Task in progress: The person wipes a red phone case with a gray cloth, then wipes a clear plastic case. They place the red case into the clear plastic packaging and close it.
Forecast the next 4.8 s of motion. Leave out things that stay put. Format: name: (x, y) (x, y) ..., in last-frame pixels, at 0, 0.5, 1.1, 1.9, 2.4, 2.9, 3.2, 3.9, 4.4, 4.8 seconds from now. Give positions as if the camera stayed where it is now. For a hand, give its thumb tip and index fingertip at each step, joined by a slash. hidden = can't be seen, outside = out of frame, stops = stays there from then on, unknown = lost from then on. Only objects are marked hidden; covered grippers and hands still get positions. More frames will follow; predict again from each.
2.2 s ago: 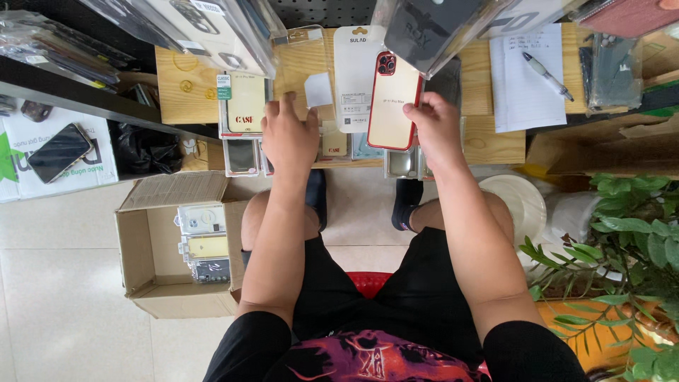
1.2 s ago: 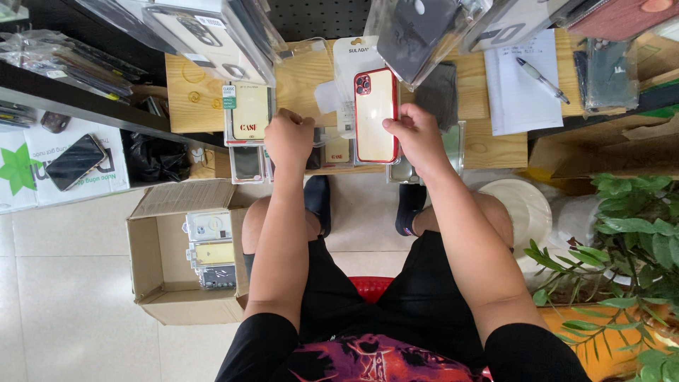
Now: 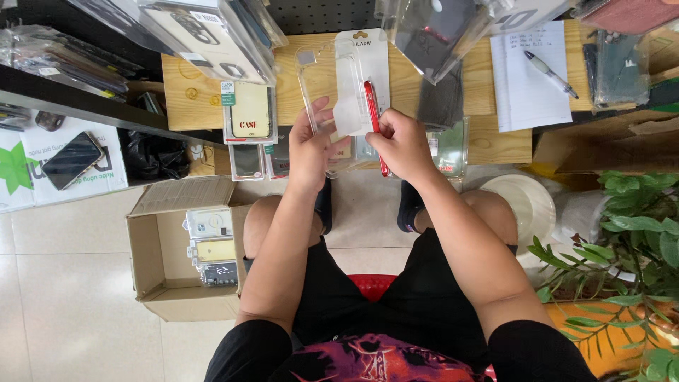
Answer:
red-edged phone case: (376, 125) (368, 123) (362, 100) (363, 84) stops
clear plastic packaging shell: (327, 110) (354, 117) (318, 124) (322, 138) (321, 130) (334, 138) (337, 139) (370, 142) (372, 147) (353, 134)
gray cloth: (440, 95) (440, 95) (440, 95) (436, 110) (428, 120) (366, 144) (367, 133) (387, 112) (414, 105) (374, 128)
left hand: (329, 133)/(327, 100) (346, 136)/(346, 89) (284, 130)/(325, 86) (272, 148)/(338, 99) (273, 143)/(335, 92) (291, 138)/(336, 96) (289, 147)/(348, 96) (348, 144)/(365, 99) (343, 146)/(368, 106) (314, 138)/(340, 90)
right hand: (368, 134)/(379, 139) (353, 145)/(372, 154) (376, 102)/(385, 87) (434, 103)/(452, 93) (435, 102)/(442, 105) (371, 139)/(375, 126) (369, 128)/(385, 110) (365, 131)/(360, 121) (376, 133)/(358, 137) (345, 165)/(333, 169)

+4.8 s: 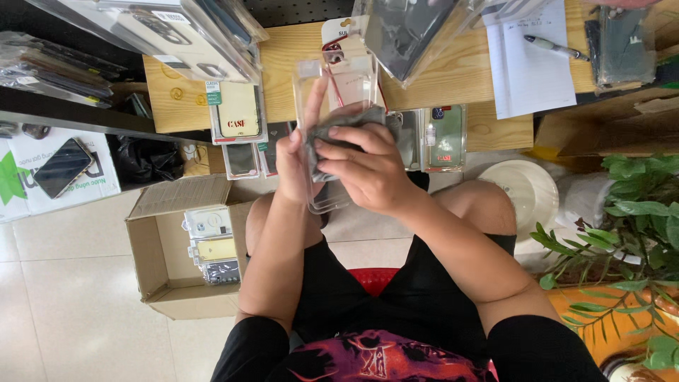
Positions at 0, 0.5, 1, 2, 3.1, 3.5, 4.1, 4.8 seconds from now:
clear plastic packaging shell: (339, 129) (357, 139) (322, 116) (315, 115) (349, 116) (361, 120) (312, 108) (355, 121)
gray cloth: (339, 136) (352, 117) (323, 172) (322, 190) (366, 125) (376, 121) (331, 174) (357, 118)
left hand: (298, 136)/(324, 83) (326, 128)/(356, 97) (275, 104)/(309, 64) (290, 120)/(302, 73) (338, 130)/(346, 83) (351, 133)/(355, 85) (287, 112)/(294, 67) (341, 129)/(343, 89)
right hand: (331, 164)/(319, 168) (363, 123)/(342, 117) (318, 187)/(303, 190) (341, 183)/(316, 184) (378, 107)/(369, 90) (372, 110)/(373, 95) (334, 168)/(323, 161) (354, 105)/(357, 111)

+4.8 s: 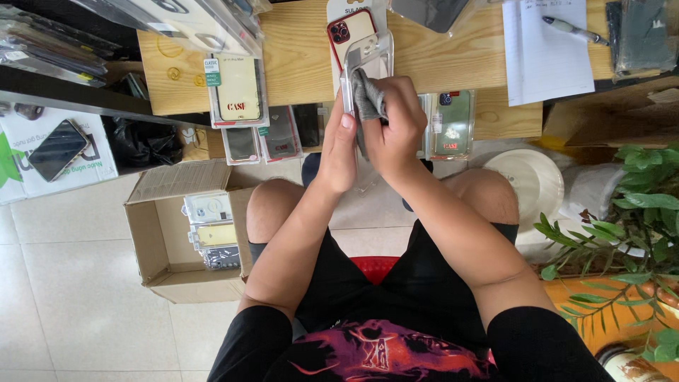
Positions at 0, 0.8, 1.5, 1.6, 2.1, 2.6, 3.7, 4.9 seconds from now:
clear plastic packaging shell: (364, 106) (353, 96) (360, 114) (360, 114) (323, 87) (320, 93) (365, 115) (328, 102)
gray cloth: (367, 102) (364, 98) (360, 93) (367, 84) (348, 118) (352, 170) (362, 93) (343, 166)
left hand: (349, 115)/(351, 72) (346, 132)/(333, 68) (341, 120)/(342, 75) (346, 134)/(349, 81) (316, 131)/(314, 68) (321, 159)/(289, 87) (337, 121)/(368, 104) (285, 82)/(320, 47)
right hand: (365, 88)/(367, 94) (371, 102)/(373, 99) (364, 85)/(359, 83) (374, 77)/(374, 76) (361, 132)/(363, 121) (347, 159)/(349, 152) (372, 82)/(371, 72) (355, 151)/(344, 160)

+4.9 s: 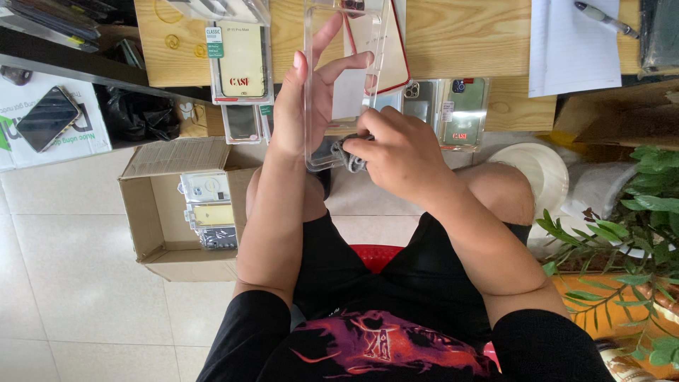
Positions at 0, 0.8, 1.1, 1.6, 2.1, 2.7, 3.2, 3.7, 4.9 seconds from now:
clear plastic packaging shell: (342, 83) (379, 102) (378, 100) (348, 78) (349, 73) (387, 92) (370, 79) (385, 88) (327, 76)
gray cloth: (352, 153) (384, 67) (371, 88) (336, 159) (355, 137) (403, 70) (384, 86) (399, 63) (331, 155)
left hand: (298, 57)/(336, 20) (355, 80)/(387, 58) (351, 75)/(379, 50) (308, 55)/(341, 23) (327, 69)/(339, 21) (374, 103)/(374, 52) (363, 99)/(357, 45) (377, 109)/(372, 55) (284, 59)/(315, 13)
right hand: (367, 137)/(354, 147) (412, 71)/(391, 45) (387, 83)/(377, 73) (358, 142)/(331, 154) (375, 142)/(368, 133) (407, 55)/(408, 59) (383, 78)/(392, 87) (391, 60)/(392, 53) (337, 148)/(326, 156)

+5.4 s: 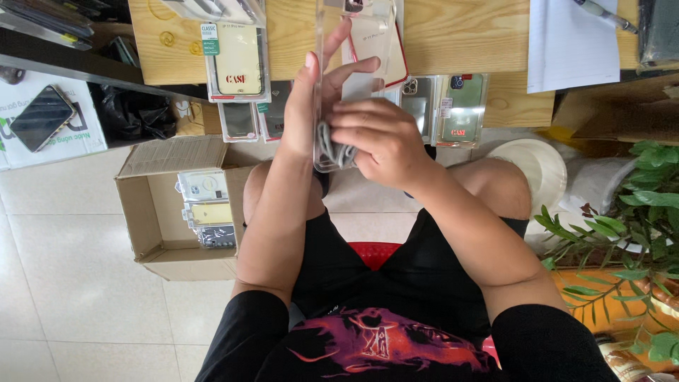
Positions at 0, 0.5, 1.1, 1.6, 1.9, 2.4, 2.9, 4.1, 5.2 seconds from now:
clear plastic packaging shell: (350, 80) (340, 75) (336, 73) (349, 61) (384, 68) (404, 63) (336, 67) (359, 87) (343, 74)
gray cloth: (335, 146) (338, 147) (343, 140) (373, 163) (397, 123) (411, 112) (344, 150) (396, 65) (369, 148)
left hand: (311, 56)/(349, 26) (309, 56)/(331, 14) (317, 67)/(327, 16) (343, 94)/(341, 21) (359, 94)/(367, 34) (381, 103)/(388, 46) (311, 60)/(326, 22) (339, 69)/(353, 44) (323, 88)/(337, 31)
right hand: (349, 126)/(330, 136) (363, 131)/(351, 139) (365, 126)/(356, 128) (360, 144)/(342, 129) (393, 97)/(378, 82) (409, 89)/(399, 71) (358, 145)/(336, 146) (395, 52)/(400, 42) (366, 129)/(342, 122)

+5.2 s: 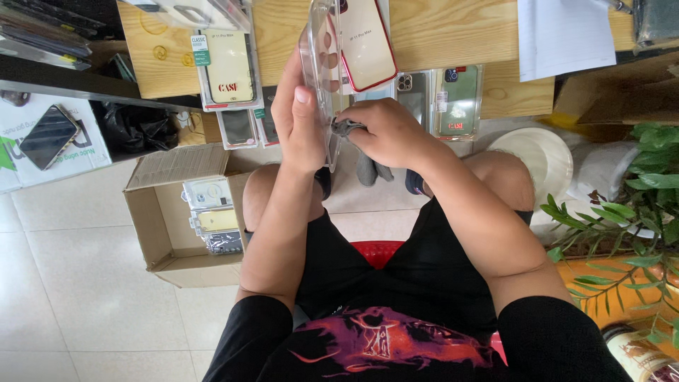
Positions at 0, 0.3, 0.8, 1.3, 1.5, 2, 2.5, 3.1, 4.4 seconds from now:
clear plastic packaging shell: (323, 79) (322, 74) (346, 72) (381, 75) (380, 92) (383, 111) (366, 100) (367, 93) (380, 104)
gray cloth: (361, 149) (363, 175) (382, 150) (427, 142) (427, 144) (422, 134) (405, 154) (406, 147) (410, 136)
left hand: (302, 93)/(313, 37) (304, 107)/(304, 43) (335, 114)/(334, 47) (388, 135)/(345, 47) (386, 139)/(357, 58) (371, 134)/(372, 78) (361, 143)/(345, 58) (378, 144)/(349, 48) (374, 132)/(374, 85)
right hand: (356, 130)/(332, 125) (348, 153)/(327, 155) (364, 120)/(347, 105) (414, 98)/(392, 97) (407, 102)/(378, 90) (408, 88)/(387, 83) (395, 139)/(374, 124) (391, 128)/(382, 125) (404, 102)/(387, 84)

